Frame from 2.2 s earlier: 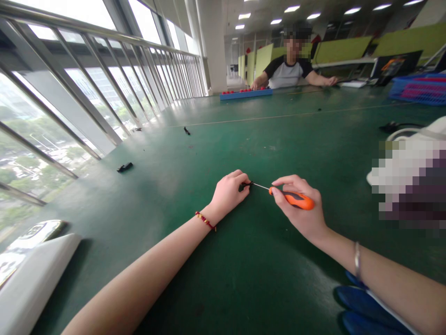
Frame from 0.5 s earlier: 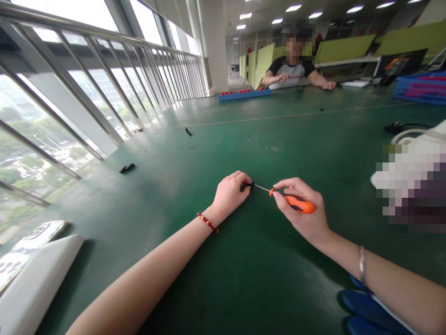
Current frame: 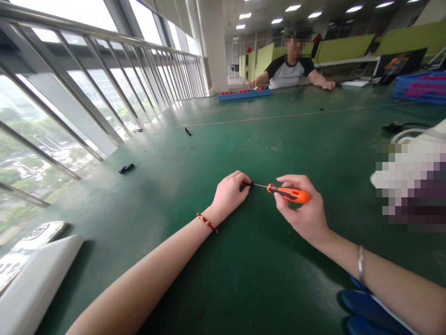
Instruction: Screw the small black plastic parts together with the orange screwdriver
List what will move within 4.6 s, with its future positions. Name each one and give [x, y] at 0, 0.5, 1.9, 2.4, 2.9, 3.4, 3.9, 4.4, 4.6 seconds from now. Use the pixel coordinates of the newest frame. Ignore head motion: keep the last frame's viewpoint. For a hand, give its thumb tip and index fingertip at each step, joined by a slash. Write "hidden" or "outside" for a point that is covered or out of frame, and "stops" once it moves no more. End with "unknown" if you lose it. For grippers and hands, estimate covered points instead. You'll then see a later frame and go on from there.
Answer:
orange screwdriver: [289, 193] [289, 193] [295, 194] [294, 199] [294, 199] [292, 201] [291, 202] [291, 203] [289, 195]
right hand: [275, 195]/[278, 183] [275, 193]/[275, 191] [280, 190]/[281, 192] [275, 192]/[279, 196] [277, 192]/[280, 198] [273, 195]/[276, 197] [273, 197]/[274, 197] [273, 198]/[273, 201] [275, 196]/[275, 190]

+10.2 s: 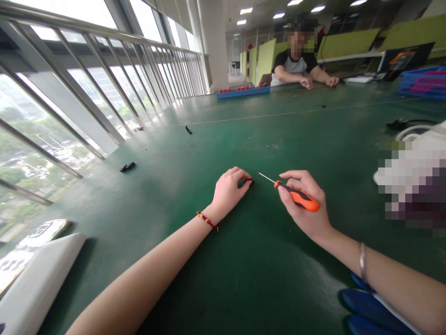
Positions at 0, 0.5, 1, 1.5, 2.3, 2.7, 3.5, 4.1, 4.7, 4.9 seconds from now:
orange screwdriver: [295, 195] [287, 193] [277, 200] [275, 201] [282, 193] [279, 197] stops
small black plastic part: [245, 181] [248, 181] [250, 183] [250, 183] [237, 179] [136, 192] [130, 199] [132, 199] [180, 190] [230, 191]
thin black plastic part: hidden [243, 178] [257, 198] [257, 199] hidden hidden hidden hidden hidden hidden
left hand: [249, 182]/[250, 182] [246, 181]/[247, 180] [257, 201]/[257, 200] [258, 203]/[258, 201] [234, 186]/[235, 186] [139, 196]/[135, 198] [127, 198]/[125, 202] [128, 201]/[123, 203] [180, 192]/[175, 192] [230, 194]/[231, 194]
right hand: [279, 189]/[281, 181] [272, 191]/[270, 187] [264, 202]/[260, 198] [264, 202]/[260, 200] [271, 195]/[265, 191] [269, 198]/[263, 194] stops

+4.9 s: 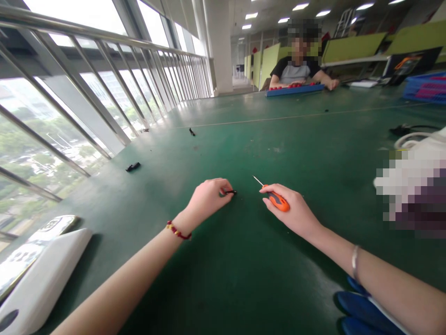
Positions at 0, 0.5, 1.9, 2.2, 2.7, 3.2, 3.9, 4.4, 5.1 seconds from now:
orange screwdriver: [277, 199] [274, 199] [292, 201] [291, 201] [292, 201] [290, 199] [291, 204] [291, 204] [288, 192]
small black plastic part: [231, 193] [250, 194] [243, 189] stops
left hand: [231, 195]/[231, 196] [252, 197]/[257, 193] [245, 190]/[249, 188] stops
right hand: [266, 201]/[261, 196] [268, 201]/[261, 197] [277, 196]/[278, 201] [276, 195]/[276, 200] [277, 196]/[277, 200] [274, 197]/[276, 194] [274, 197]/[276, 187] [274, 197]/[275, 187] [275, 196]/[279, 180]

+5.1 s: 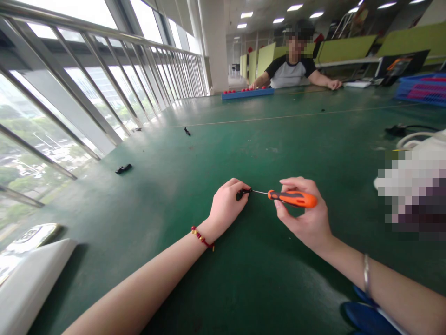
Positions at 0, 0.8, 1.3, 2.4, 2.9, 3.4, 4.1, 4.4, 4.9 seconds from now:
orange screwdriver: [291, 197] [292, 197] [294, 208] [293, 203] [292, 197] [290, 195] [294, 210] stops
right hand: [277, 201]/[281, 185] [278, 199]/[283, 183] [278, 201]/[282, 181] [277, 201]/[279, 187] [278, 200]/[279, 189] [279, 202]/[284, 183] [276, 203]/[275, 202] [278, 201]/[278, 190] [278, 202]/[278, 190]

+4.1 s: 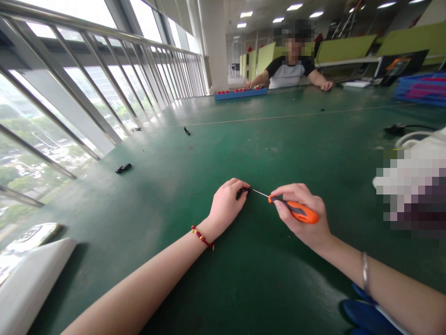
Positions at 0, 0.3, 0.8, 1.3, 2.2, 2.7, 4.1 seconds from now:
orange screwdriver: [293, 208] [295, 207] [294, 207] [294, 207] [291, 197] [290, 197] [292, 206]
right hand: [275, 202]/[274, 201] [277, 199]/[277, 189] [277, 201]/[278, 189] [277, 200]/[277, 187] [277, 201]/[279, 187] [276, 200]/[279, 186] [274, 202]/[273, 198]

